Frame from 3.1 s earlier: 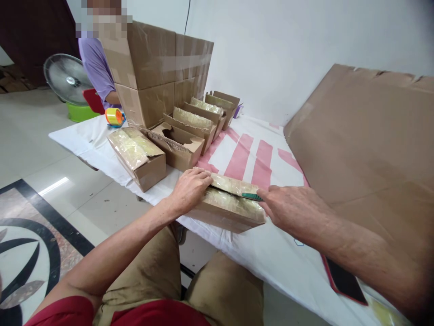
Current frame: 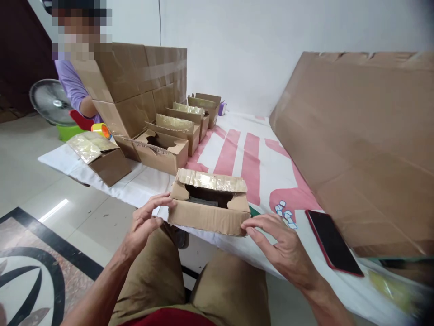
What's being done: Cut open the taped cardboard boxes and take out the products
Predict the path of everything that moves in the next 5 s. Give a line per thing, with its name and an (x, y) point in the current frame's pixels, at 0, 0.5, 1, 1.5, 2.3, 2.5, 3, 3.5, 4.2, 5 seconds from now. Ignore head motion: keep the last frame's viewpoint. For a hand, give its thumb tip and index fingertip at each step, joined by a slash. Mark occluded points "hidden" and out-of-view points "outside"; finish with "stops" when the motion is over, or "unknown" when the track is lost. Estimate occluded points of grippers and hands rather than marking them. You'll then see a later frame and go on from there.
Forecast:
taped cardboard box: (209, 203) (211, 204) (216, 207) (218, 196) (216, 199) stops
green and white drink carton: (203, 201) (203, 201) (203, 201) (202, 201) (232, 210) (234, 222) (240, 255) (235, 196) (184, 180) (152, 173)
left hand: (163, 215)/(174, 203) (181, 210)/(192, 208) (182, 211)/(193, 206) (183, 208)/(193, 203) (202, 217)/(189, 176) (218, 228)/(209, 177) (202, 253)/(203, 195) (210, 196)/(202, 173) (176, 173)/(179, 174) (145, 163)/(146, 167)
right hand: (253, 227)/(247, 229) (225, 204)/(219, 190) (225, 189)/(219, 180) (209, 204)/(202, 204) (238, 211)/(231, 186) (245, 211)/(225, 193) (250, 209)/(212, 222) (264, 207)/(258, 179) (204, 176)/(204, 176) (247, 203)/(245, 195)

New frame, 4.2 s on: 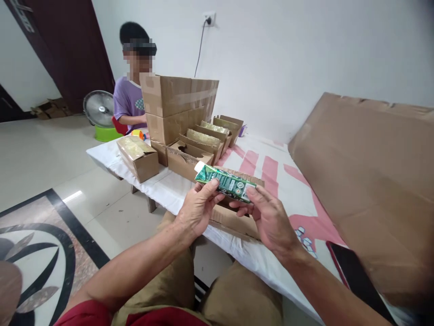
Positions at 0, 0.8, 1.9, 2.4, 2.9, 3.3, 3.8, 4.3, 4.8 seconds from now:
taped cardboard box: (232, 214) (232, 214) (232, 214) (232, 214) (232, 214) (232, 214) (239, 204) (237, 206) (220, 205)
green and white drink carton: (227, 184) (176, 178) (175, 180) (177, 180) (180, 175) stops
left hand: (221, 177)/(216, 180) (172, 169)/(170, 172) (170, 171)/(166, 174) (180, 188)/(175, 175) (178, 183)/(177, 171) (193, 216)/(195, 192) (210, 192)/(206, 179) (210, 194)/(208, 184) (192, 198)/(189, 190)
right hand: (243, 183)/(237, 185) (271, 215)/(268, 209) unknown

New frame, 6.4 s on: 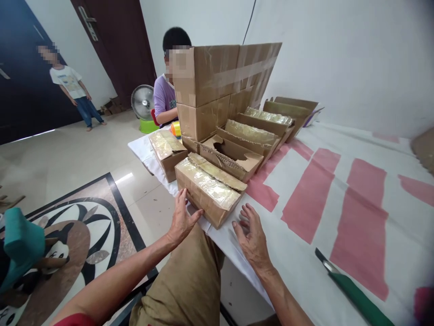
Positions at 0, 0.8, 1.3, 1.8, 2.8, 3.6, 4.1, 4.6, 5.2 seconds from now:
taped cardboard box: (209, 188) (221, 183) (227, 175) (234, 164) stops
taped cardboard box: (167, 152) (167, 152) (167, 152) (167, 152) (173, 160) (312, 277) (331, 294) (319, 284) (301, 275)
green utility knife: (353, 292) (353, 292) (353, 292) (353, 292) (353, 292) hidden hidden outside (305, 246)
left hand: (200, 208)/(187, 188) (209, 204)/(199, 183) (222, 194)/(208, 174) (231, 181)/(217, 163) (156, 146)/(153, 143) (240, 242)/(237, 228) (262, 231)/(268, 216) (253, 235)/(262, 214) (253, 234)/(260, 209)
right hand: (235, 220)/(240, 205) (236, 220)/(240, 205) (238, 222)/(241, 207) (239, 223)/(242, 208) (190, 160)/(195, 155) (418, 320)/(378, 281) outside/(352, 294) outside (312, 250)/(294, 235)

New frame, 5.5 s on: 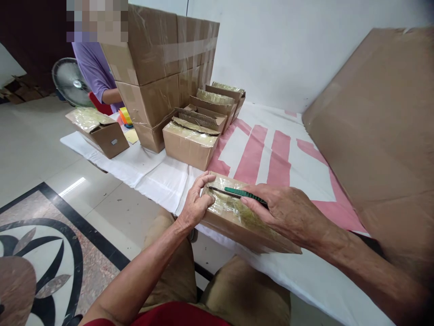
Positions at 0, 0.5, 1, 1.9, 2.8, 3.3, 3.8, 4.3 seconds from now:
taped cardboard box: (244, 217) (246, 218) (245, 216) (243, 214) (246, 221) (245, 221) (248, 220) (253, 215)
green utility knife: (241, 194) (239, 191) (240, 193) (403, 237) (311, 260) stops
white Super Meal pouch: hidden hidden hidden hidden (239, 218) (239, 218) (241, 213) (366, 186)
left hand: (211, 199)/(215, 178) (211, 198)/(214, 180) (210, 199)/(213, 179) (211, 198)/(213, 180) (209, 215)/(199, 212) (207, 216)/(200, 214) (209, 210)/(202, 213) (200, 207)/(191, 182)
right hand: (246, 195)/(239, 196) (247, 195)/(245, 197) (249, 200)/(248, 200) (401, 212)/(408, 227) (330, 255)/(312, 248) (261, 226)/(252, 229) (270, 213)/(260, 222) outside

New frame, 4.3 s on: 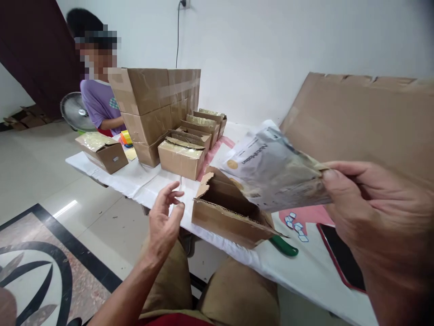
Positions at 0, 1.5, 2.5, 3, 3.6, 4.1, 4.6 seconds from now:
taped cardboard box: (232, 213) (232, 213) (232, 213) (232, 213) (233, 210) (173, 186) (163, 178)
white Super Meal pouch: (278, 172) (174, 149) (175, 168) (175, 168) (175, 168) (175, 168) hidden
left hand: (186, 199)/(179, 182) (148, 146)/(139, 141) (162, 165)/(159, 160) (183, 211)/(184, 190) (198, 200)/(194, 191) (145, 179)/(141, 182) (137, 171)/(129, 167)
right hand: (324, 169)/(311, 165) (188, 152)/(196, 130) (185, 164)/(188, 161) (281, 182)/(280, 182) (261, 232)/(260, 210) (188, 196)/(188, 185) (176, 189)/(186, 173)

